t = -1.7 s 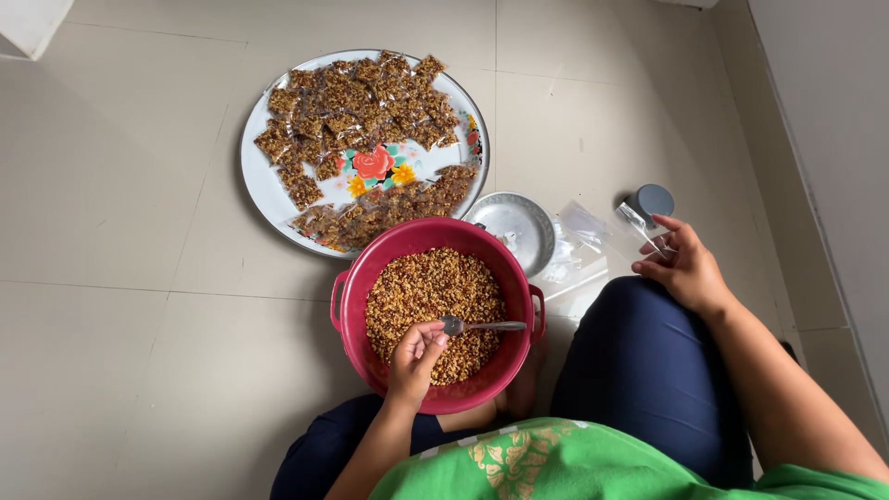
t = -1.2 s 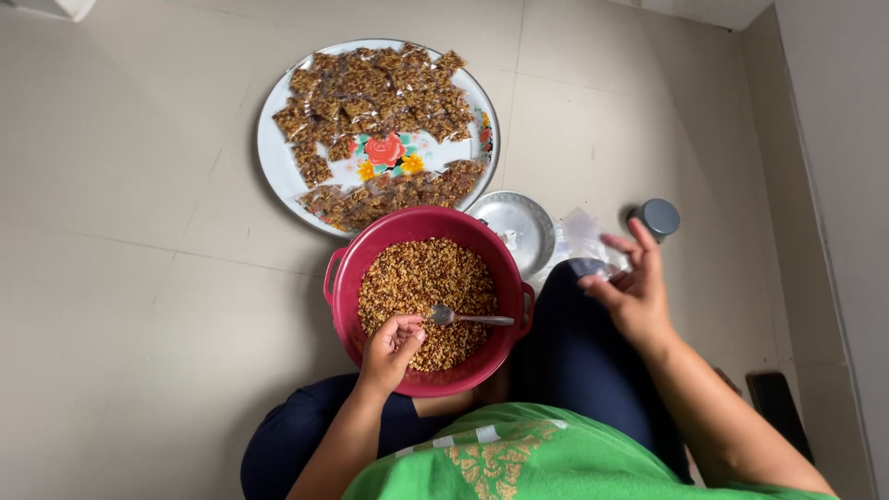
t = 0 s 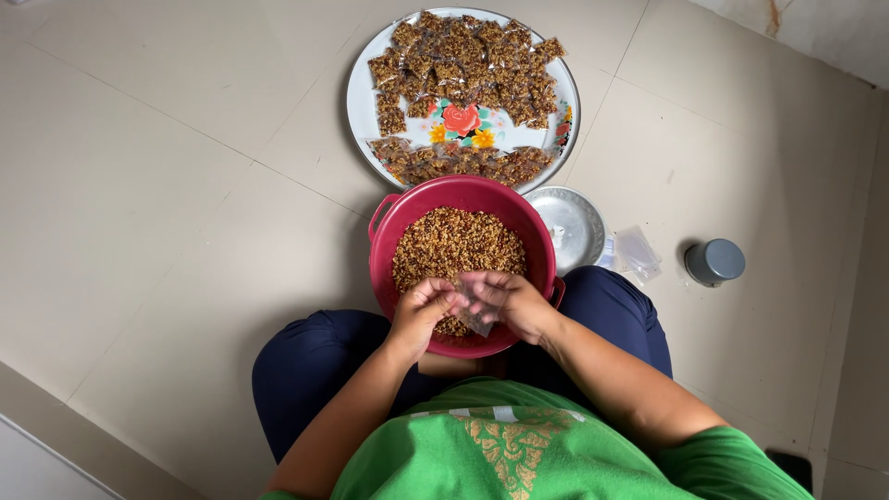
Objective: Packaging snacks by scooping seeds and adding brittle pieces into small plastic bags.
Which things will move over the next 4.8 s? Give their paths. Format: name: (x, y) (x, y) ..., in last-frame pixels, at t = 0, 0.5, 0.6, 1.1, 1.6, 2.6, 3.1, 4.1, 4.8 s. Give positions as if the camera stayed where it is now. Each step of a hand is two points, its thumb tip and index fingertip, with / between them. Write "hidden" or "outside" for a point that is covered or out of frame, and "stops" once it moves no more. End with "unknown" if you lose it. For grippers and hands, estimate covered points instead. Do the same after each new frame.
small clear plastic bag: (474, 306) (471, 314) (465, 312) (459, 319) (450, 317) (440, 317) (430, 308) (430, 293) (421, 286)
left hand: (455, 292)/(455, 289) (449, 304)/(450, 303) (448, 301)/(448, 301) (445, 294)/(444, 300) (452, 311)/(460, 292) (457, 340)/(460, 305) (442, 328)/(441, 294) (443, 310)/(440, 281) (439, 300)/(426, 273)
right hand: (474, 287)/(464, 280) (466, 290)/(467, 294) (465, 288)/(467, 292) (463, 295)/(461, 292) (456, 305)/(462, 302) (456, 315)/(445, 312) (541, 244)/(533, 234) (658, 275)/(671, 263) (502, 293)/(510, 294)

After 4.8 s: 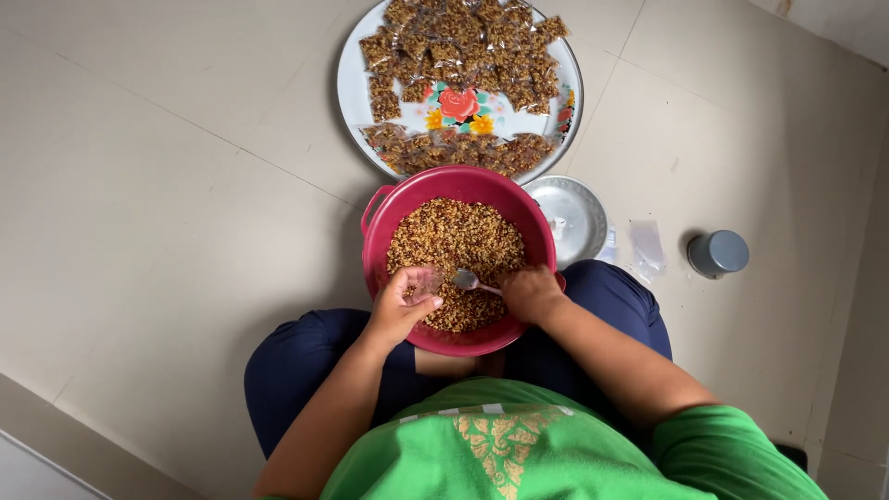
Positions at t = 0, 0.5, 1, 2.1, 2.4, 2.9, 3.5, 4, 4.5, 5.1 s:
metal spoon: (485, 287) (471, 281) hidden (458, 282) (458, 282) (476, 284) (469, 257) (470, 269) (480, 259) (506, 242)
small clear plastic bag: (422, 285) (433, 289) (431, 295) (432, 306) (429, 305) (423, 286) (411, 280) (417, 281) (426, 285) (425, 283)
left hand: (441, 299)/(427, 271) (444, 307)/(432, 270) (443, 310)/(434, 274) (445, 323)/(445, 285) (444, 320)/(441, 284) (441, 303)/(425, 267) (430, 292)/(410, 264) (436, 298)/(418, 267) (438, 300)/(420, 268) (439, 304)/(422, 272)
right hand: (505, 289)/(513, 290) (478, 281)/(473, 274) (452, 311)/(453, 304) (445, 325)/(446, 320) (444, 320)/(449, 316) (499, 290)/(504, 288) (484, 235)/(483, 237) (488, 239)/(484, 248) (502, 228)/(500, 231) (541, 219)/(534, 216)

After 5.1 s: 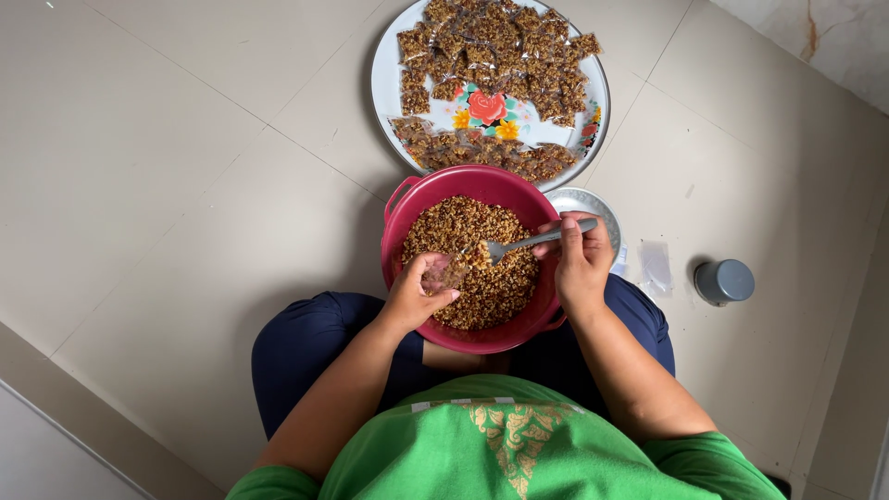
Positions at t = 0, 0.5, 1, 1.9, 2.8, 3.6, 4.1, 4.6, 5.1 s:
metal spoon: (532, 240) (528, 247) (524, 250) (526, 228) (479, 265) (538, 226) (530, 236) (516, 243) (488, 282)
small clear plastic bag: (444, 274) (443, 277) (444, 278) (451, 280) (434, 262) (453, 281) (453, 286) (453, 286) (448, 293)
left hand: (457, 296)/(443, 262) (456, 296)/(442, 260) (456, 296)/(443, 259) (453, 300)/(458, 278) (446, 280)/(441, 253) (459, 305)/(457, 274) (460, 309)/(460, 277) (462, 307)/(460, 275) (461, 305)/(461, 283)
right hand: (572, 221)/(565, 217) (563, 227)/(555, 221) (556, 230)/(550, 223) (588, 224)/(573, 222) (506, 239)/(497, 247) (585, 203)/(580, 202) (567, 214)/(562, 211) (554, 224)/(548, 220) (501, 274)/(494, 270)

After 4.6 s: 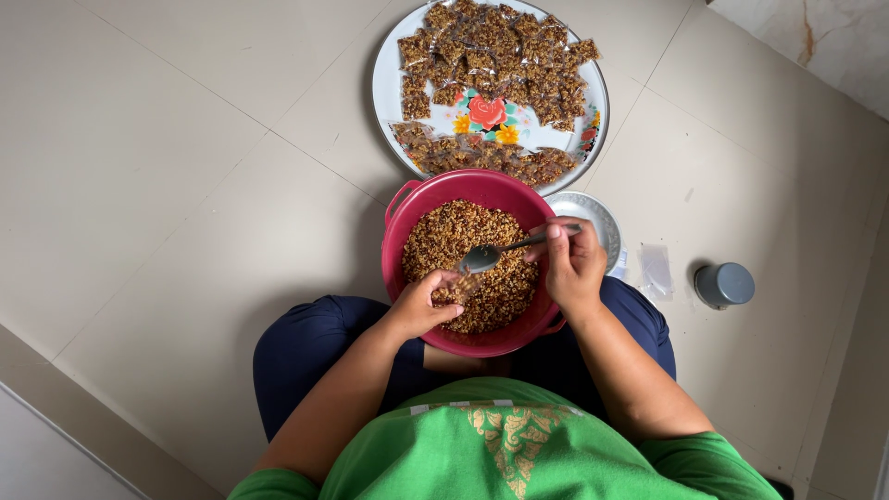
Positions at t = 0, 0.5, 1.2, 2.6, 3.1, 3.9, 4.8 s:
metal spoon: (515, 246) (488, 284) (516, 226) (523, 229) (530, 232) (479, 255) (482, 269)
small clear plastic bag: (453, 289) (448, 296) (435, 268) (444, 274) (448, 284) (442, 280) (440, 262)
left hand: (462, 310)/(460, 278) (461, 308)/(461, 285) (451, 289)/(444, 264) (457, 295)/(449, 268) (457, 301)/(455, 275) (456, 293)/(450, 274) (444, 275)/(440, 258)
right hand: (554, 227)/(547, 223) (501, 276)/(494, 273) (564, 217)/(557, 221) (567, 209)/(562, 209) (569, 208)/(565, 207) (519, 253)/(513, 249) (504, 236)/(500, 245)

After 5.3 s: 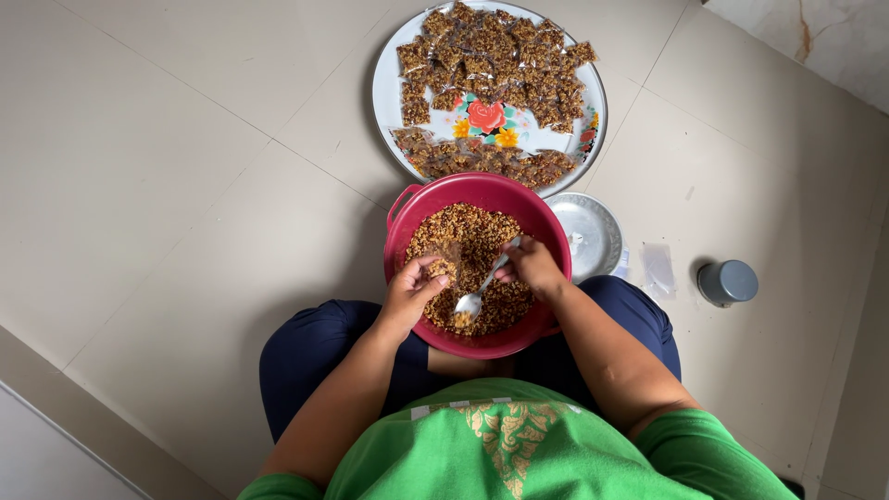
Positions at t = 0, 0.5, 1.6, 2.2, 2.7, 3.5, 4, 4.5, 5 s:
metal spoon: (486, 281) (535, 223) (501, 263) (530, 281) stops
small clear plastic bag: (443, 264) (453, 269) (446, 269) (457, 295) (461, 300) (462, 309) (456, 301) (455, 301) (460, 285)
left hand: (446, 277)/(442, 257) (455, 285)/(452, 264) (448, 282)/(444, 264) (462, 299)/(456, 281) (451, 285)/(451, 283) (456, 287)/(456, 282) (450, 279)/(449, 276) (452, 283)/(452, 280) (471, 298)/(466, 284)
right hand: (505, 244)/(503, 249) (588, 203)/(582, 201) (528, 253)/(527, 248) (457, 283)/(455, 277) (468, 277)/(469, 288) (461, 284)/(463, 292) (450, 303)/(452, 291) (454, 303)/(452, 283) (469, 275)/(471, 276)

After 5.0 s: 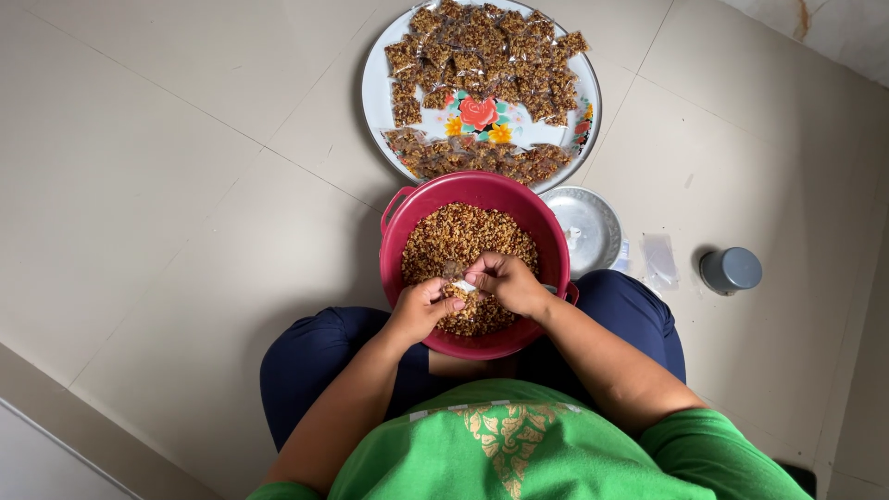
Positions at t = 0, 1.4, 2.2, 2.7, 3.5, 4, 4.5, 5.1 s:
small clear plastic bag: (457, 289) (550, 145) (557, 137) stops
small clear plastic bag: hidden hidden hidden (659, 284) (665, 294) (539, 232) (465, 264) (464, 274)
left hand: (469, 301)/(464, 287) (456, 273)/(464, 273) (452, 274)/(457, 271) (451, 273)/(454, 268) (451, 278)/(455, 273) (440, 264)/(455, 269) (451, 272)/(438, 254) (448, 274)/(445, 268)
right hand: (467, 278)/(469, 278) (577, 139)/(575, 123) (659, 265)/(666, 246) (655, 306)/(656, 299) (676, 287)/(679, 287) (551, 245)/(555, 236) (483, 268)/(483, 265) (488, 260)/(472, 274)

